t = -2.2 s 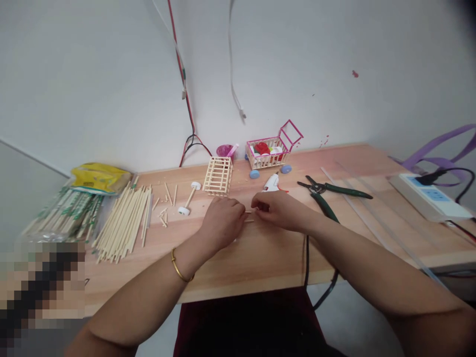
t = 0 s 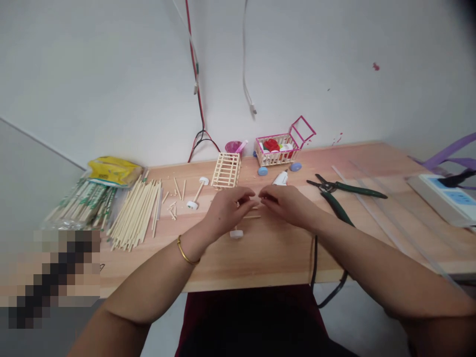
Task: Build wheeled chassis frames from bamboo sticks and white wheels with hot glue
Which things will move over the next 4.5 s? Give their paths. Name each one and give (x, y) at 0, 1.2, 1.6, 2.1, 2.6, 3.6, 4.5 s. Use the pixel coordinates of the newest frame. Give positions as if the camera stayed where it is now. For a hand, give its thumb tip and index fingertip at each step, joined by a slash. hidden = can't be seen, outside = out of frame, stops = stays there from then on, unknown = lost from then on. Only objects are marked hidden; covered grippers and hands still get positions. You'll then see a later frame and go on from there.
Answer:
short bamboo piece: hidden (174, 209) (250, 200) (254, 207) (246, 211) (243, 214) (243, 215)
left hand: (256, 202)/(256, 197) (172, 213)/(169, 216) (249, 201)/(252, 188) (234, 195)/(236, 194) (234, 208)/(226, 212) (241, 211)/(234, 212) (238, 212)/(234, 212)
right hand: (263, 201)/(260, 202) (261, 191)/(256, 189) (255, 199)/(252, 202) (252, 201)/(256, 211) (244, 209)/(252, 217) (245, 215)/(252, 221) (247, 216)/(253, 220)

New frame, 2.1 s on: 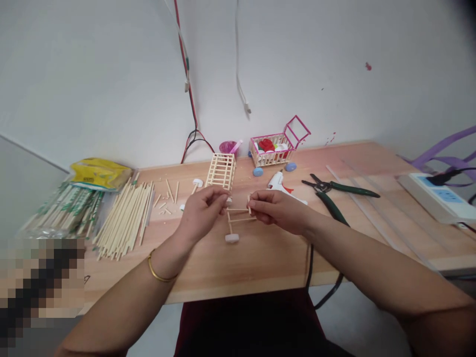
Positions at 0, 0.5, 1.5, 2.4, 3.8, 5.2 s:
white hot glue gun: (277, 182) (277, 182) (277, 182) (277, 182) (274, 186) (270, 199)
short bamboo piece: (250, 210) (241, 214) (239, 217) (238, 218) hidden hidden
left hand: (229, 197)/(231, 197) (229, 210)/(221, 215) (236, 213)/(229, 214) (233, 215)/(229, 215) (229, 207)/(226, 208) (231, 212)/(228, 215)
right hand: (247, 204)/(252, 213) (239, 212)/(247, 220) (240, 217)/(248, 224) (243, 218)/(249, 223) (280, 199)/(285, 191) (268, 216)/(260, 213)

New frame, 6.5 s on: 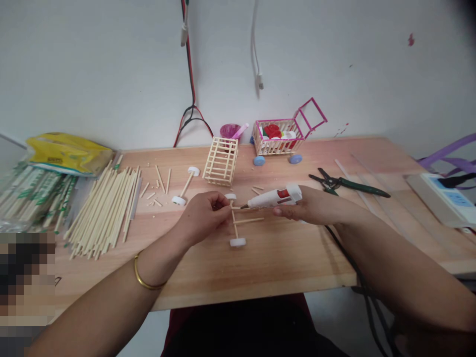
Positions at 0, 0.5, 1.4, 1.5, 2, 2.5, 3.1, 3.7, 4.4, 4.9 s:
right hand: (271, 215)/(258, 206) (272, 215)/(258, 206) (272, 216)/(255, 204) (272, 214)/(256, 204) (275, 214)/(262, 208) (273, 214)/(264, 208) (276, 210)/(268, 206) (280, 210)/(270, 207) (281, 223)/(265, 218) (279, 226)/(262, 218)

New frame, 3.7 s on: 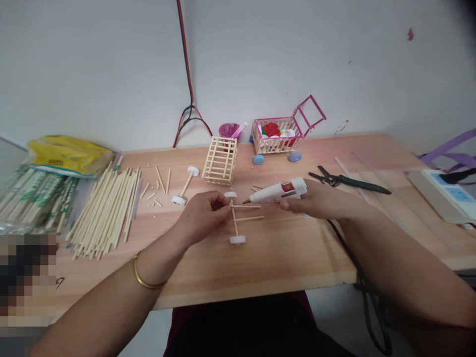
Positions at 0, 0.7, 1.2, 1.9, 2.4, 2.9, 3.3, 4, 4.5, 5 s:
white hot glue gun: (283, 190) (285, 199) (282, 201) (282, 200) (281, 201) (288, 195) (284, 201) (257, 187) (232, 172) (247, 201)
left hand: (232, 209)/(229, 212) (232, 210)/(229, 212) (231, 209)/(230, 212) (240, 216)/(235, 216) (239, 214)/(235, 215) (239, 215)/(234, 216) (238, 212)/(234, 214) (261, 220)/(261, 201) (246, 194)/(248, 195) (256, 241)/(264, 231)
right hand: (279, 209)/(269, 205) (280, 221)/(265, 216) (278, 224)/(262, 216) (279, 224)/(259, 214) (276, 224)/(260, 214) (290, 228)/(269, 210) (288, 238)/(276, 215) (263, 209)/(259, 202) (318, 191)/(306, 184) (360, 179)/(362, 188)

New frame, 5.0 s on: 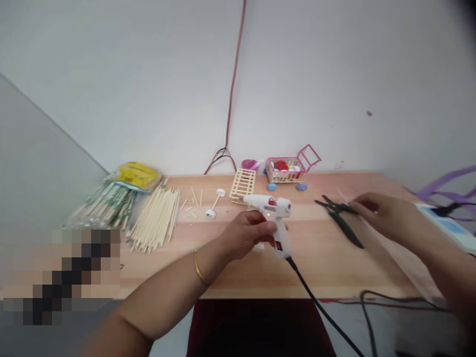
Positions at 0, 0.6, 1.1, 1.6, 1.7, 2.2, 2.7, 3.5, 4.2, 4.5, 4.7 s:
white hot glue gun: (270, 206) (231, 248) (228, 246) (242, 194) (243, 191) (244, 191) (258, 201) (254, 197) (309, 188) (306, 208) (301, 216)
translucent glue stick: (177, 211) hidden hidden (265, 161) (276, 183) (284, 198) (304, 207) (306, 200) (365, 203) (360, 207) (357, 209)
left hand: (278, 227)/(281, 229) (223, 267)/(250, 276) (218, 262)/(246, 269) (247, 211)/(258, 208) (247, 207)/(258, 206) (253, 206)/(259, 205) (270, 218)/(268, 219) (267, 214)/(267, 214) (258, 209)/(254, 206) (258, 218)/(251, 222) (257, 225)/(247, 234)
right hand: (352, 204)/(356, 211) (185, 203)/(176, 207) (175, 211)/(177, 213) (279, 167)/(269, 162) (295, 189)/(284, 181) (296, 200)/(291, 203) (313, 209)/(299, 207) (327, 217)/(318, 195) (297, 205)/(290, 202) (298, 221)/(292, 220) (299, 231)/(296, 228)

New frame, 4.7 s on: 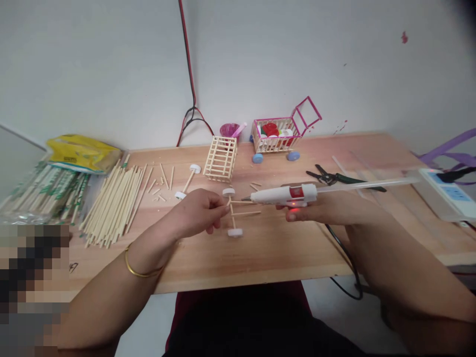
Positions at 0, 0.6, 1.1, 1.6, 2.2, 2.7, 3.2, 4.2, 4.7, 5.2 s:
white hot glue gun: (287, 195) (279, 198) (279, 196) (279, 195) (277, 196) (278, 195) (294, 170) (271, 177) stops
translucent glue stick: (361, 185) (336, 178) (331, 175) (330, 174) (328, 174) (329, 173) (305, 199) (268, 223) stops
short bamboo piece: hidden hidden hidden hidden hidden hidden hidden (235, 197) (242, 204) (242, 208)
left hand: (232, 210)/(220, 222) (235, 218)/(224, 233) (237, 218)/(225, 232) (236, 219)/(224, 232) (237, 219)/(226, 232) (238, 219)/(227, 232) (234, 207)/(231, 215) (241, 203)/(237, 205) (229, 202)/(223, 206) (231, 212)/(228, 212)
right hand: (283, 215)/(279, 210) (276, 215)/(266, 209) (273, 215)/(260, 207) (273, 215)/(259, 205) (271, 215)/(262, 207) (274, 214)/(264, 207) (298, 180)/(296, 171) (232, 198)/(237, 202) (245, 200)/(249, 206) (245, 204)/(249, 210)

